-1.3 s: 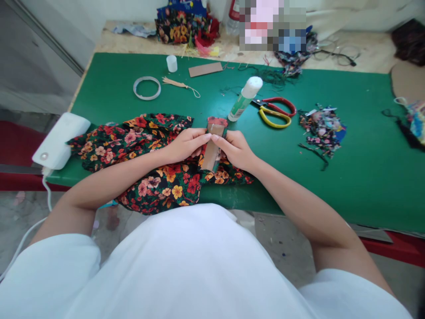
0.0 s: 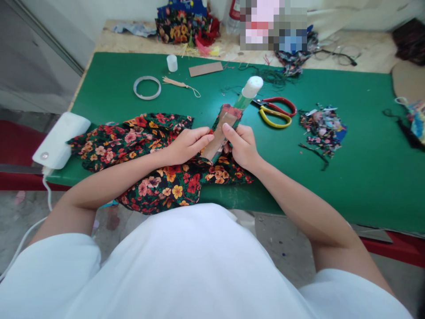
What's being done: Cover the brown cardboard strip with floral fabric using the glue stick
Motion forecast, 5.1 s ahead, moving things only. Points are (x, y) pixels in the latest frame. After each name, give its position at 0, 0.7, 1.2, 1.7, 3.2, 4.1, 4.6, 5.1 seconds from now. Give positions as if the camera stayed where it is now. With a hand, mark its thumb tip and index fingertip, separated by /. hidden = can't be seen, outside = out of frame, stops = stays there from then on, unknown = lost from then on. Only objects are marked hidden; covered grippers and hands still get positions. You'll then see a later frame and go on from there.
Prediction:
cardboard strip backed with floral fabric: (221, 134) (229, 128) (214, 155) (213, 161) (210, 163) (209, 165) stops
right hand: (225, 122)/(222, 145) (233, 113)/(229, 140) (210, 144)/(225, 158) (207, 151)/(228, 162) (201, 151)/(225, 159) (199, 154)/(221, 163) stops

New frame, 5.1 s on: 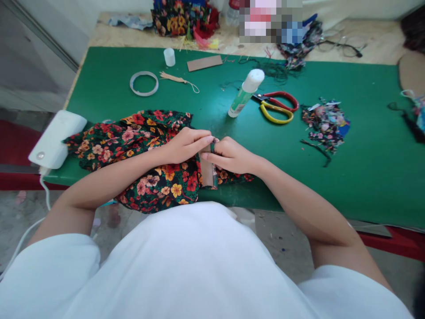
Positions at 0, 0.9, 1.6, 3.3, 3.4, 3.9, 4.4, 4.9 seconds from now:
cardboard strip backed with floral fabric: (207, 165) (213, 152) (210, 157) (210, 133) (210, 133) (208, 137) (204, 125) (207, 127)
green and white glue stick: (245, 93) (245, 93) (245, 93) (245, 93) (245, 93) (247, 92) (225, 124) (233, 123)
left hand: (220, 136)/(196, 146) (215, 134)/(204, 139) (218, 132)/(199, 145) (214, 121)/(219, 130) (213, 120)/(219, 129) (213, 120)/(218, 131) (204, 109)/(210, 106) (207, 118)/(210, 107)
right hand: (197, 154)/(222, 160) (205, 140)/(218, 157) (208, 132)/(223, 148) (249, 92)/(253, 101) (249, 92)/(253, 101) (227, 99)/(243, 98) (202, 132)/(219, 128) (208, 127)/(221, 125)

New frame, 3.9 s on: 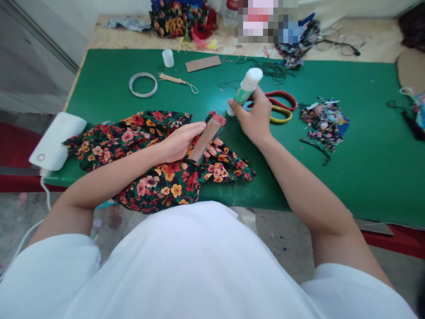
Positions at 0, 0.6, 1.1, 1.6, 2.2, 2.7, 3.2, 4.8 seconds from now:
cardboard strip backed with floral fabric: (207, 137) (203, 125) (206, 127) (201, 120) (203, 103) (206, 107) hidden hidden
green and white glue stick: (244, 92) (223, 124) (231, 123) (233, 113) (214, 127) (222, 120) (217, 125) (215, 125)
left hand: (211, 120)/(217, 130) (202, 110)/(209, 106) (205, 118)/(208, 107) (201, 111)/(204, 99) (191, 122)/(207, 90) (192, 125)/(209, 95) unknown
right hand: (225, 99)/(241, 98) (201, 132)/(218, 128) (207, 127)/(219, 125) (220, 129)/(229, 112) (208, 141)/(211, 120) (213, 134)/(217, 116) (208, 137)/(214, 118) (209, 139)/(210, 121)

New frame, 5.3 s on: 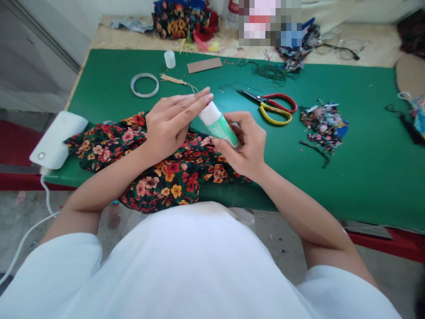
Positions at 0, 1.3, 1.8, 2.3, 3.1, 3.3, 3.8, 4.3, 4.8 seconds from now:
cardboard strip backed with floral fabric: hidden (198, 112) (198, 122) (201, 135) (208, 132) (217, 132) (231, 133) (230, 135) (225, 135)
green and white glue stick: (219, 125) (254, 100) (257, 91) (244, 98) stops
left hand: (190, 117)/(212, 98) (198, 113)/(204, 85) (200, 114)/(205, 103) (202, 119)/(204, 112) (204, 118)/(205, 108) (201, 120)/(206, 109) (203, 127)/(208, 114) (199, 127)/(203, 128) (200, 121)/(201, 111)
right hand: (211, 139)/(213, 122) (257, 98)/(253, 101) (245, 98)/(255, 89) (231, 106)/(244, 100) (201, 133)/(221, 148) (209, 127)/(223, 142) (222, 124)/(229, 134) (220, 126)/(226, 138) (219, 133)/(230, 132)

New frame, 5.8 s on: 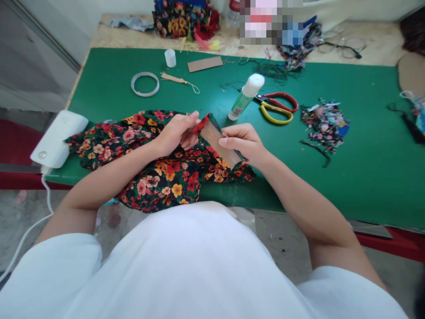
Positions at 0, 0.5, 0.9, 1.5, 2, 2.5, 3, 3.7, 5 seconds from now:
cardboard strip backed with floral fabric: (220, 143) (220, 149) (225, 150) (220, 153) (220, 160) (218, 161) (220, 155) (220, 153) (219, 147)
left hand: (199, 106)/(189, 139) (214, 127)/(193, 144) (210, 123)/(198, 146) (215, 129)/(188, 143) (219, 135)/(193, 147) (216, 136)/(188, 144) (217, 129)/(193, 146) (217, 130)/(193, 143) (217, 129)/(199, 153)
right hand: (212, 142)/(237, 147) (211, 147)/(233, 153) (213, 145)/(240, 149) (210, 152)/(236, 154) (207, 153)/(231, 156) (204, 154)/(229, 155) (210, 148)/(229, 154) (210, 146)/(231, 151) (210, 137)/(227, 147)

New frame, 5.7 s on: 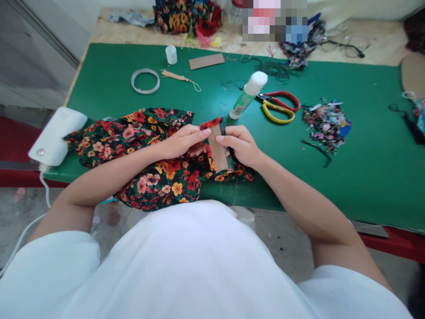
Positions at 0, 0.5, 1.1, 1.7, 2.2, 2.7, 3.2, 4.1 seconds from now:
cardboard strip backed with floral fabric: (217, 146) (216, 148) (215, 150) (214, 150) (212, 151) stops
left hand: (217, 128)/(200, 154) (215, 123)/(202, 144) (217, 126)/(202, 145) (218, 128)/(203, 147) (219, 127)/(202, 147) (222, 133)/(200, 150) (222, 134)/(200, 150) (221, 137)/(202, 151)
right hand: (210, 139)/(225, 147) (209, 141)/(224, 149) (206, 142)/(219, 152) (206, 142)/(220, 152) (205, 143)/(218, 153) stops

